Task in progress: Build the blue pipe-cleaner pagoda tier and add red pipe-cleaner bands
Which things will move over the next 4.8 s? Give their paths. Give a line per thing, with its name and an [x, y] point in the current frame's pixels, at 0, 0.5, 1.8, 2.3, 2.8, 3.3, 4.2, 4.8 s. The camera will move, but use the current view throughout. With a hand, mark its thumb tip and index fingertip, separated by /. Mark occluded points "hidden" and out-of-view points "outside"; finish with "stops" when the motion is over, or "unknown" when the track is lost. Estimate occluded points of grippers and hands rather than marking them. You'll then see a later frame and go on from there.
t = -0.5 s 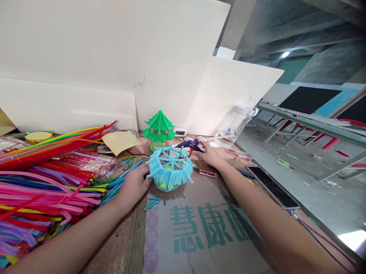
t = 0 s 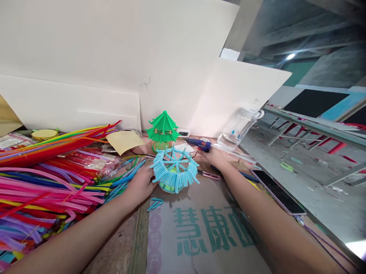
dark blue hot glue gun: [200, 145] [243, 140] [224, 186] [222, 186] [222, 189] [232, 177] [194, 143] [197, 146]
right hand: [197, 150]/[199, 148] [224, 150]/[220, 152] [214, 202]/[222, 193] [211, 199]/[225, 196] [213, 203]/[222, 193] [223, 189]/[224, 185] [193, 148]/[194, 145] [206, 152]/[205, 148]

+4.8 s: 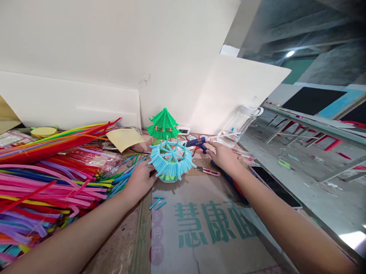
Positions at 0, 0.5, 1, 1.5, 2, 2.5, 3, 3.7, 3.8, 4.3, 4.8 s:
short blue pipe-cleaner piece: [161, 205] [159, 207] [171, 188] [190, 163] [188, 172] [190, 175] [189, 169] stops
right hand: [206, 149]/[205, 145] [163, 211]/[161, 209] [173, 191]/[163, 185] [194, 156]/[191, 162] [191, 175]/[189, 171] [188, 179]/[187, 174] [191, 166]/[190, 167] [188, 167]/[188, 167] stops

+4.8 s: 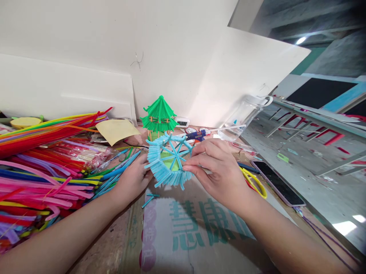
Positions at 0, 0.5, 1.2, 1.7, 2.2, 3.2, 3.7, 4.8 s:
short blue pipe-cleaner piece: [184, 169] [184, 169] [187, 159] hidden hidden hidden hidden hidden
left hand: [152, 170]/[163, 166] [152, 170]/[162, 166] [154, 170]/[162, 167] [154, 169]/[160, 171] [154, 171]/[156, 177] [153, 170]/[161, 169] [154, 168]/[164, 161] [152, 169]/[164, 157]
right hand: [184, 165]/[185, 166] [183, 165]/[185, 166] [196, 157]/[185, 155] [189, 156]/[187, 151] [188, 154]/[186, 157] [192, 154]/[186, 152] [193, 156]/[185, 155] [185, 162]/[177, 157]

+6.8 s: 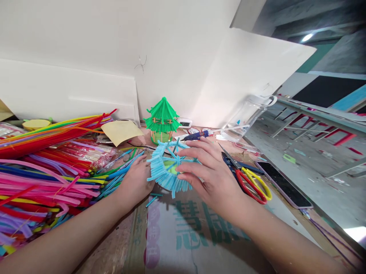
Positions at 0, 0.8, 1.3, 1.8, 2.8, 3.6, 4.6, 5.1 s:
right hand: [179, 173]/[176, 170] [182, 169]/[181, 168] [182, 171]/[180, 173] [179, 171]/[178, 167] [185, 170]/[178, 165] [179, 173]/[184, 170] [181, 173]/[179, 175] [181, 171]/[179, 170]

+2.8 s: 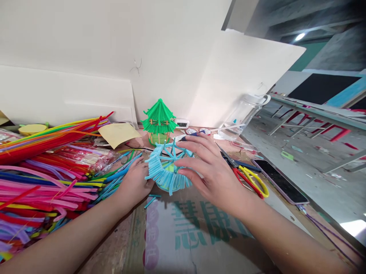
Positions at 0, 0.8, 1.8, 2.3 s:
right hand: [180, 170]/[174, 165] [176, 173]/[180, 170] [177, 174]/[175, 175] [177, 171]/[175, 170]

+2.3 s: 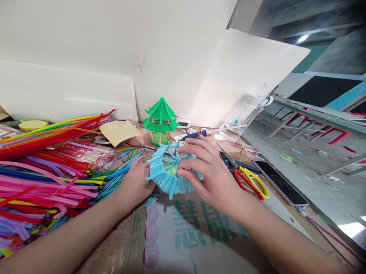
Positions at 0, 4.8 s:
right hand: [179, 171]/[177, 169] [198, 165]/[203, 171]

